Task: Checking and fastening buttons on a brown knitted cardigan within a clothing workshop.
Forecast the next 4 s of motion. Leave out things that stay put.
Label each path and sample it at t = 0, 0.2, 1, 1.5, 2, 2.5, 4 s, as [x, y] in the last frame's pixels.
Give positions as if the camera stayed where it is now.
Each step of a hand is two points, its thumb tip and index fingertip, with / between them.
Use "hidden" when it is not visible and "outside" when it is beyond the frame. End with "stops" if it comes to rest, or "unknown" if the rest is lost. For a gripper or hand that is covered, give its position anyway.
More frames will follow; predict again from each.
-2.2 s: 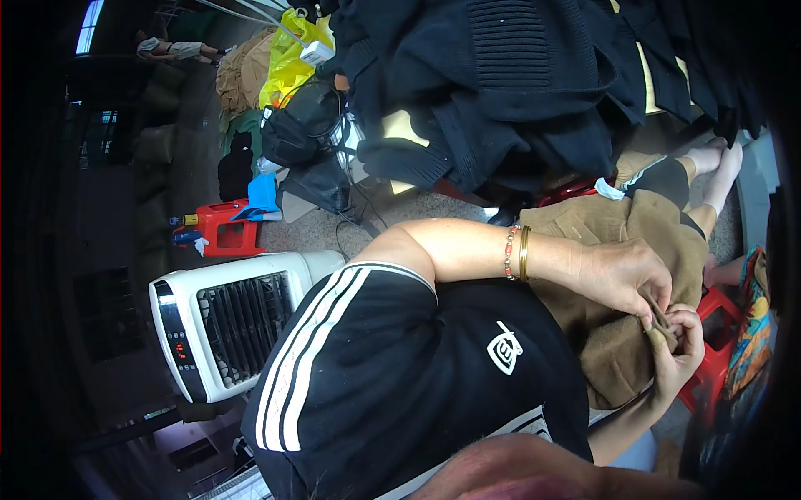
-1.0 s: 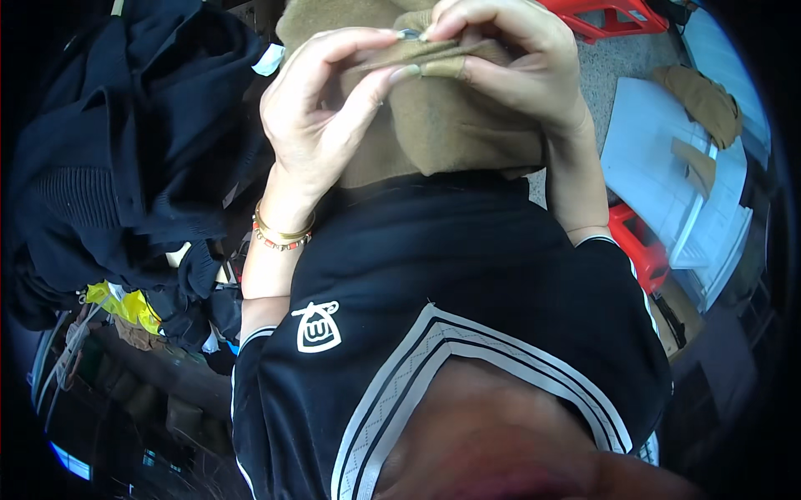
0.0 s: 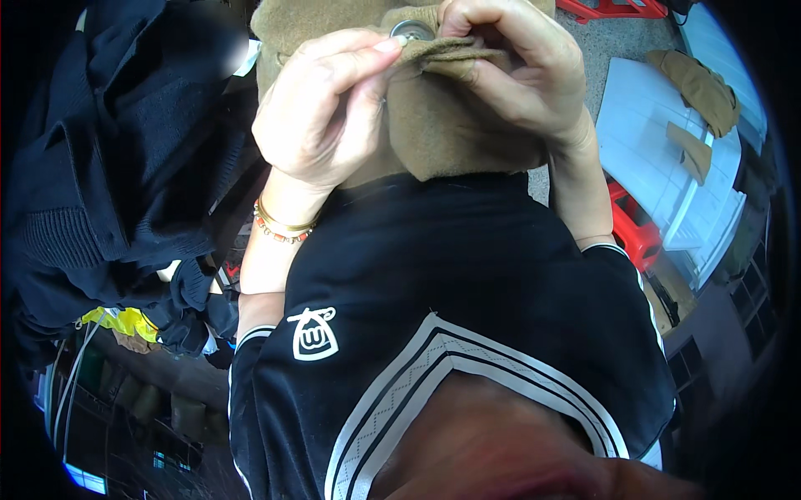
brown knitted cardigan: [425, 100] [413, 88] [430, 55] [335, 65] [340, 57] [342, 50] [420, 137]
left hand: [387, 55]/[396, 45] [388, 37]/[388, 23] [327, 109]/[330, 107] [512, 118]/[485, 100] [467, 118]/[440, 61] [424, 113]/[406, 62] [365, 122]/[369, 104]
right hand: [434, 52]/[444, 26] [434, 68]/[431, 38] [631, 28]/[624, 4] [507, 151]/[484, 153] [492, 82]/[465, 62] [469, 71]/[427, 18] [439, 117]/[429, 93]

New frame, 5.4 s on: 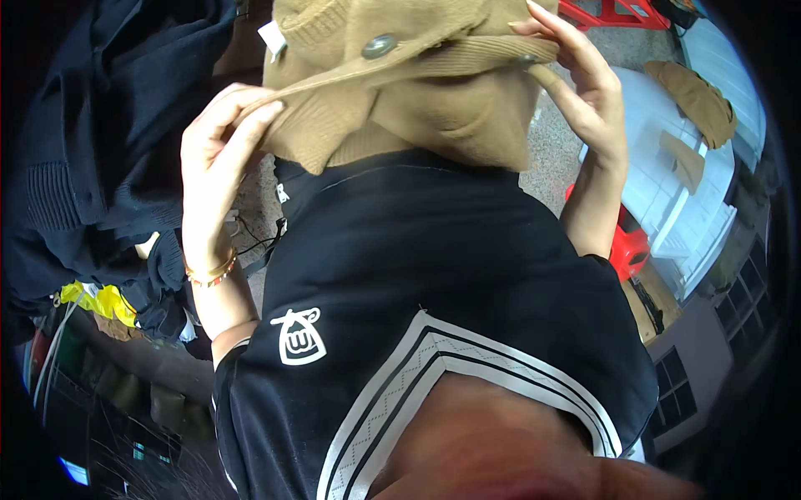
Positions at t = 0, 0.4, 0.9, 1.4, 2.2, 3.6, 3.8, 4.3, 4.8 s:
brown knitted cardigan: [407, 81] [428, 91] [435, 87] [422, 11] outside [410, 123] [396, 134] [378, 85] [368, 108]
left hand: [274, 109]/[282, 101] [275, 138]/[273, 112] [270, 153]/[263, 123] [395, 155]/[383, 163] [347, 110]/[330, 69] [373, 158]/[373, 132] [359, 158]/[367, 118] [354, 177]/[360, 157] [333, 142]/[332, 115]
right hand: [527, 65]/[528, 8] [536, 142]/[548, 14] [602, 137]/[602, 102] [431, 222]/[400, 221] [384, 118]/[352, 98] [455, 133]/[427, 116] [436, 134]/[412, 110] [422, 162]/[413, 154] [413, 139]/[405, 133]

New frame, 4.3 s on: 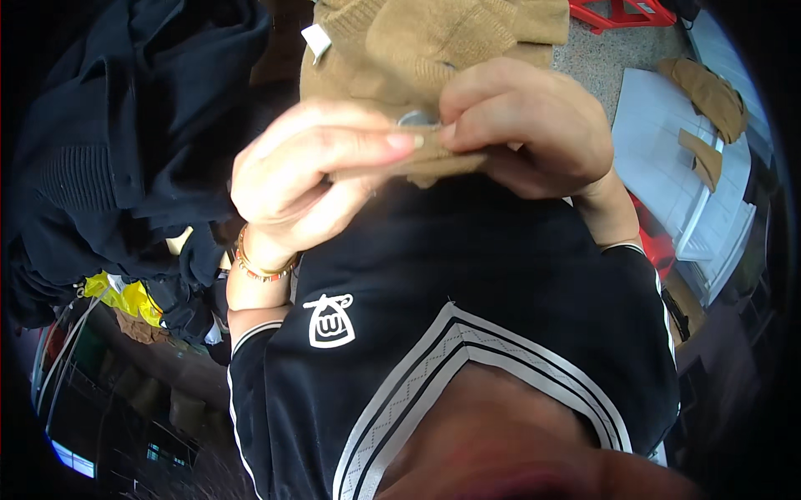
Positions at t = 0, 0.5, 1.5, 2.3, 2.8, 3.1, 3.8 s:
brown knitted cardigan: [419, 75] [413, 93] [410, 122] [423, 126] [426, 138] [423, 139] [430, 81]
left hand: [398, 160]/[406, 137] [379, 127]/[380, 99] [376, 140]/[387, 118] [406, 150]/[413, 138] [411, 172]/[419, 151] [402, 166]/[409, 150] [394, 153]/[390, 139]
right hand: [460, 146]/[454, 133] [452, 124]/[446, 115] [432, 118]/[421, 103] [447, 132]/[450, 122] [457, 145]/[457, 129] [446, 141]/[451, 131] [446, 165]/[450, 154]

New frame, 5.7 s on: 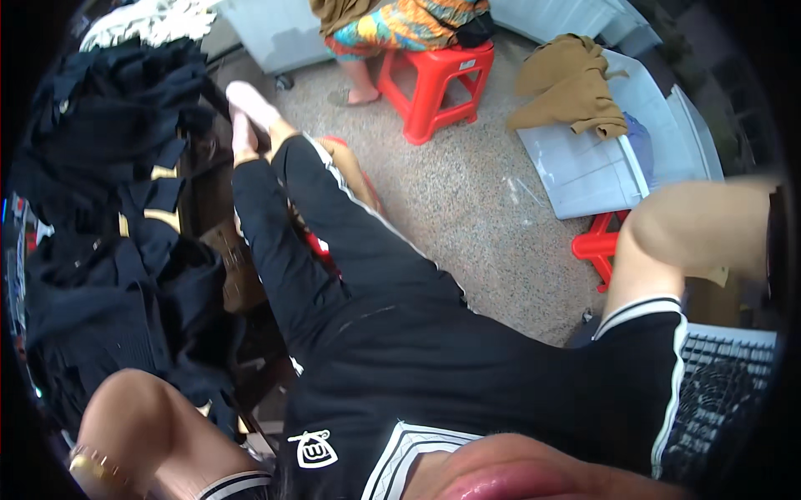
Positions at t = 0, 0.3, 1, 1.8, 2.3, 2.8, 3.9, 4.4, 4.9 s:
brown knitted cardigan: [340, 12] [340, 12] [340, 12] [340, 12] [340, 12] [340, 12] [340, 12] [230, 230] [239, 242]
right hand: [617, 20]/outside [364, 269]/[307, 251] unknown

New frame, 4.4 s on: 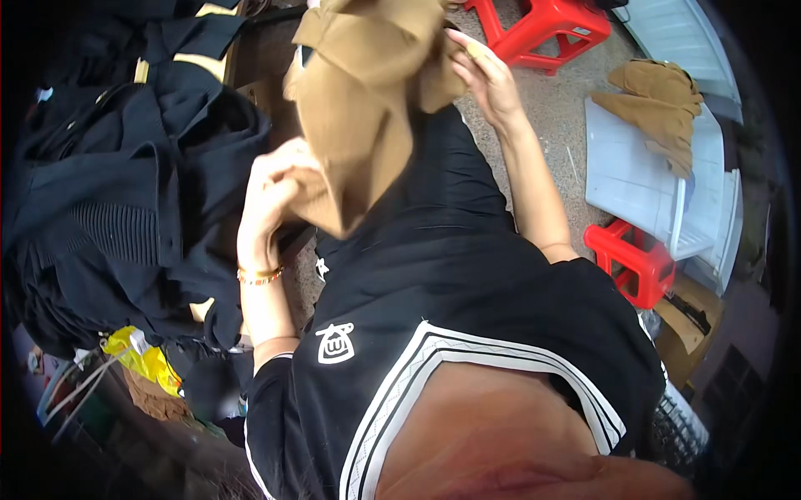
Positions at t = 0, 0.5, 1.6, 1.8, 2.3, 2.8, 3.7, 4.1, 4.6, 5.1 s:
brown knitted cardigan: [365, 100] [379, 114] [406, 127] [403, 125] [408, 122] [428, 98] [440, 215] [456, 229] [427, 209] [402, 200]
left hand: [300, 190]/[321, 167] [354, 152]/[337, 130] [379, 75]/[375, 72] [350, 48]/[358, 58] [220, 31]/[234, 17] [298, 57]/[296, 52] [183, 479]/[182, 473] unknown
right hand: [472, 48]/[454, 36] [436, 99]/[442, 69] [452, 91]/[458, 69] [449, 85]/[453, 65] [537, 82]/[540, 57] [541, 86]/[527, 66] [691, 452]/[692, 465] [639, 438]/[648, 462] [499, 290]/[481, 299] [469, 205]/[457, 201]

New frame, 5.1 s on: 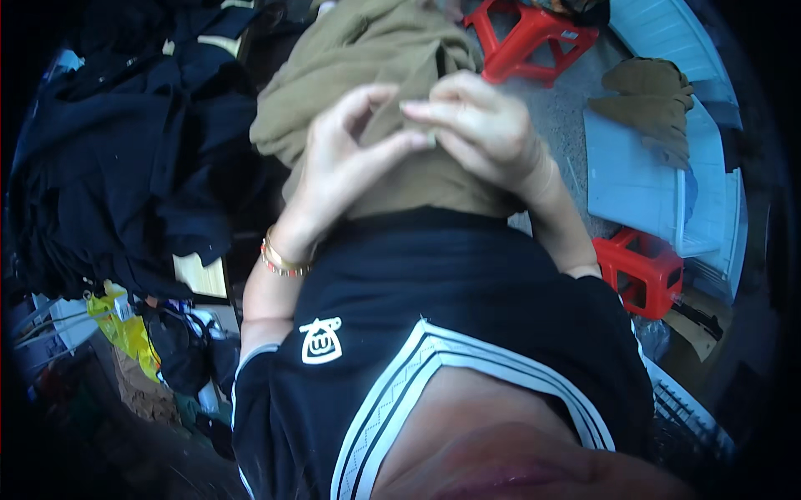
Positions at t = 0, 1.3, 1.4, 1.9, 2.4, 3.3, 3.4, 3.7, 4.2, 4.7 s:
brown knitted cardigan: [382, 150] [399, 122] [400, 116] [399, 132] [401, 138] [399, 143] [403, 132] [435, 234] hidden [376, 82]
left hand: [407, 133]/[397, 94] [403, 124]/[393, 103] [404, 121]/[393, 101] [377, 102]/[380, 84] [372, 78]/[362, 66] [352, 184]/[335, 189] [339, 186]/[325, 184] [178, 289]/[209, 154] unknown
right hand: [434, 124]/[417, 108] [436, 113]/[419, 91] [435, 109]/[420, 88] [430, 91]/[420, 77] [459, 81]/[433, 53] [549, 159]/[534, 142] [572, 175]/[560, 153] [762, 271]/[739, 199] unknown

